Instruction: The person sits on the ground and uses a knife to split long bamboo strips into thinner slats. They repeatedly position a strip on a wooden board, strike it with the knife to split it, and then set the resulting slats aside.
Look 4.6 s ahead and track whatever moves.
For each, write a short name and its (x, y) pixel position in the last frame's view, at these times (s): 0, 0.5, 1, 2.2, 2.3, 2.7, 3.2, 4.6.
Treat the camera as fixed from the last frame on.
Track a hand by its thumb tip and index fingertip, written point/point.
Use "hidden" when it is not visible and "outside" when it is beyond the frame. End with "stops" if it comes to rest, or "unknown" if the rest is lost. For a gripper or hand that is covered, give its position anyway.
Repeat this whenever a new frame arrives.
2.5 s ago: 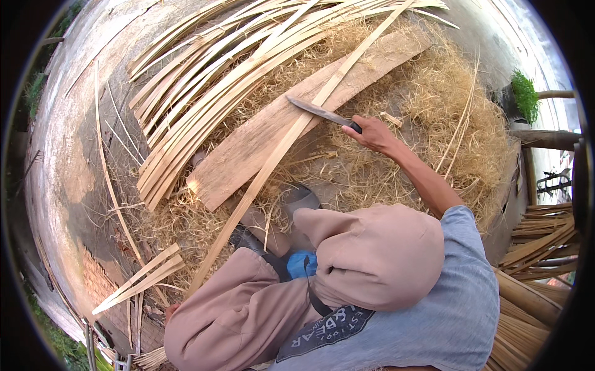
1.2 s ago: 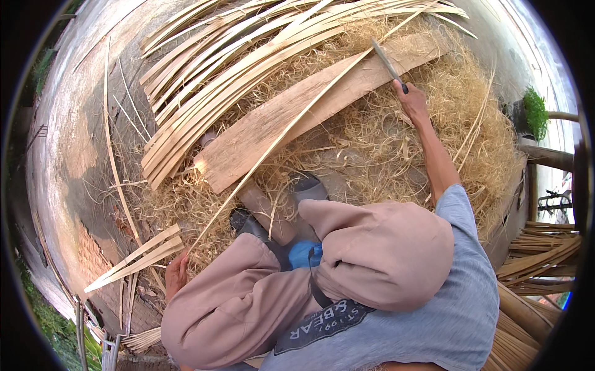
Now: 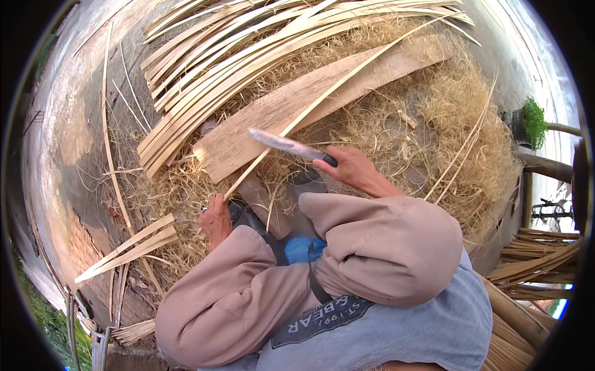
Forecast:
black-handled knife: (297, 149) (357, 94) (421, 75) (326, 108) (402, 82) (315, 124) (303, 139) (274, 197)
long bamboo strip: (314, 105) (310, 112) (314, 106) (322, 95) (331, 92) (324, 95) (323, 93) (319, 89)
left hand: (226, 196)/(220, 200) (203, 223)/(199, 226) (184, 249)/(179, 251) (247, 182)/(234, 189) (248, 180)/(235, 187) (245, 182)/(234, 191) (245, 183)/(233, 191) (279, 91)/(261, 101)
right hand: (322, 153)/(339, 153) (365, 111)/(378, 125) (406, 81)/(415, 99) (342, 125)/(356, 135) (390, 89)/(397, 109) (334, 136)/(350, 146) (327, 146)/(344, 150) (300, 199)/(299, 192)

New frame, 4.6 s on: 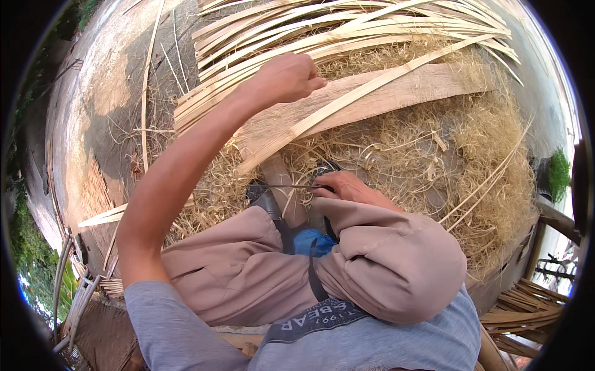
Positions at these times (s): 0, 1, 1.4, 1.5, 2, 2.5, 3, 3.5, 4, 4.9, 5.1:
black-handled knife: (296, 186) (306, 140) (291, 148) (301, 139) (344, 117) (342, 120) (300, 145) (321, 132) (336, 125) (331, 121) (320, 129)
long bamboo strip: (361, 92) (358, 87) (360, 86) (356, 88) (362, 87) (361, 88) (359, 91) (358, 90) (366, 85) (379, 78) (378, 76)
left hand: (322, 86)/(303, 91) (376, 80)/(372, 85) (379, 80)/(377, 82) (380, 79)/(377, 80) (394, 118)/(378, 70) (388, 119)/(380, 70) (388, 117)/(380, 69) (387, 124)/(369, 74) unknown
right hand: (321, 194)/(321, 187) (320, 168)/(322, 157) (295, 168)/(296, 172) (292, 173)/(293, 177) (335, 150)/(335, 151) (325, 166)/(328, 163) (307, 165)/(310, 172) (320, 162)/(323, 159) (321, 168)/(325, 166) (318, 155)/(329, 165) (315, 157)/(321, 168)

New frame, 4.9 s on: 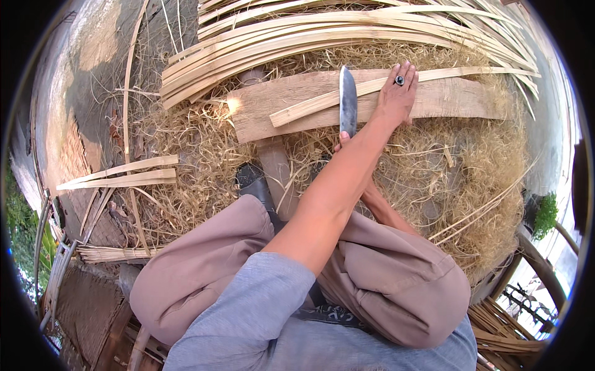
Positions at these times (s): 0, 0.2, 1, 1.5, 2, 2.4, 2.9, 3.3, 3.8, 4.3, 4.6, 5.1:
black-handled knife: (348, 115) (332, 119) (323, 134) (338, 122) (356, 118) (318, 134) (318, 121) (353, 107) (314, 124) (335, 111) (348, 113) (343, 115)
long bamboo strip: (407, 79) (407, 77) (412, 82) (388, 82) (387, 88) (390, 86) (388, 87) (384, 80) (384, 83) stops
left hand: (408, 121)/(415, 72) (407, 123)/(415, 72) (419, 83)/(411, 74) (409, 81)/(402, 83) (403, 86)/(405, 88) (400, 83)/(404, 86) (401, 83)/(404, 84) (403, 74)/(403, 81) (404, 75)/(402, 86) (406, 82)/(403, 82) (407, 88)/(402, 88) (403, 84)/(400, 88)
right hand: (326, 150)/(335, 162) (321, 150)/(324, 162) (327, 169)/(330, 156) (339, 162)/(337, 159) (353, 151)/(351, 150) (330, 166)/(335, 152) (300, 153)/(308, 166) (324, 153)/(326, 147) (317, 151)/(318, 155) (318, 156)/(322, 149) (328, 159)/(333, 145) (316, 167)/(320, 155)

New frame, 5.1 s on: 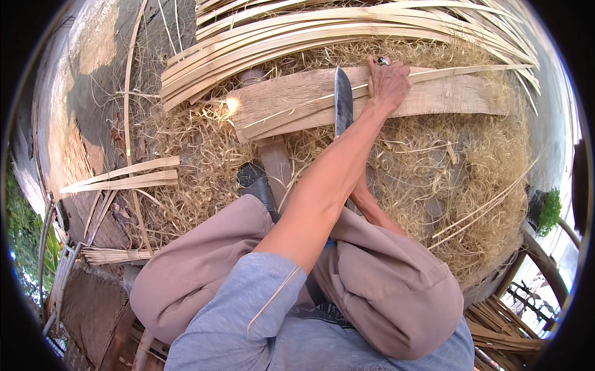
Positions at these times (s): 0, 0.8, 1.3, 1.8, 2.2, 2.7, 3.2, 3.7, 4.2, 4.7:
black-handled knife: (344, 113) (349, 115) (333, 122) (325, 126) (295, 148) (280, 158) (374, 127) (417, 108) (334, 132) (387, 101)
long bamboo strip: (384, 83) (383, 81) (385, 79) (385, 80) (385, 80) (385, 81) (391, 79) (381, 100) (383, 98) (378, 94)
left hand: (405, 80)/(402, 85) (415, 115)/(409, 64) (398, 118)/(406, 64) unknown
right hand: (318, 165)/(322, 153) (337, 150)/(340, 140) (335, 153)/(337, 144) (326, 159)/(329, 149) (314, 166)/(319, 158) (299, 170)/(306, 174) (360, 152)/(361, 145) (413, 133)/(426, 136) (356, 153)/(369, 161) (385, 134)/(396, 145)

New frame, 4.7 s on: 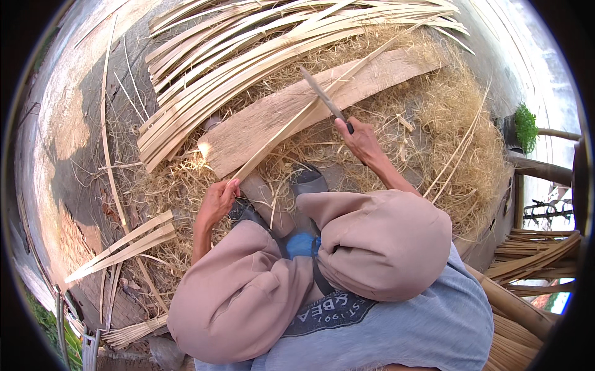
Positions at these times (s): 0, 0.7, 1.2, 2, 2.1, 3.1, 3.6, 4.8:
black-handled knife: (329, 103) (265, 173) (282, 157) (403, 88) (394, 89) (390, 88) (335, 106) (401, 90)
long bamboo strip: (318, 99) (318, 96) (327, 103) (340, 96) (339, 97) (320, 115) (308, 124) (309, 120)
left hand: (239, 182)/(238, 201) (238, 185)/(223, 193) (246, 191)/(235, 196) (257, 181)/(249, 167) (257, 183)/(250, 169) (222, 221)/(214, 202) (259, 183)/(248, 192) (230, 210)/(225, 197)
right hand: (338, 130)/(352, 136) (290, 176)/(307, 172) (306, 168)/(321, 168) (399, 93)/(402, 114) (387, 99)/(391, 119) (388, 95)/(395, 117) (342, 127)/(355, 141) (390, 100)/(395, 119)

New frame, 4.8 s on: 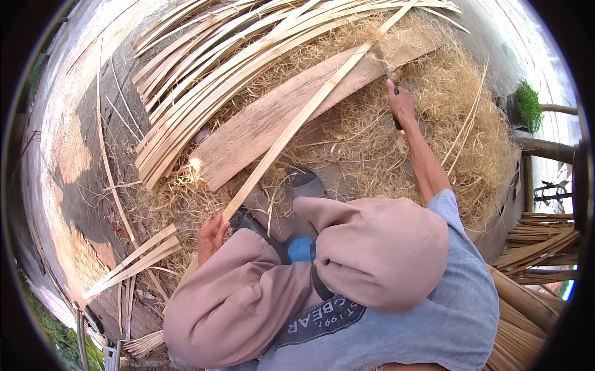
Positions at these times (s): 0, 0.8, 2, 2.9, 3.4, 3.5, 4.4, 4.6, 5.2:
black-handled knife: (390, 79) (301, 134) (299, 142) (282, 162) (308, 126) (353, 81) (313, 119) (345, 86) (395, 75)
long bamboo strip: (297, 122) (295, 122) (289, 126) (292, 127) (281, 142) (276, 146) (274, 150) (274, 148) (271, 154)
left hand: (229, 219)/(223, 208) (234, 209)/(235, 208) (235, 204)/(238, 228) (264, 186)/(256, 173) (236, 210)/(235, 203) (227, 217)/(227, 208) (229, 221)/(224, 234) (220, 234)/(217, 246) (201, 254)/(203, 265)
right hand: (379, 90)/(388, 110) (321, 148)/(336, 151) (323, 146)/(339, 153) (306, 166)/(323, 168) (328, 134)/(344, 141) (370, 97)/(384, 113) (330, 126)/(349, 136) (339, 106)/(354, 121) (386, 80)/(394, 100)

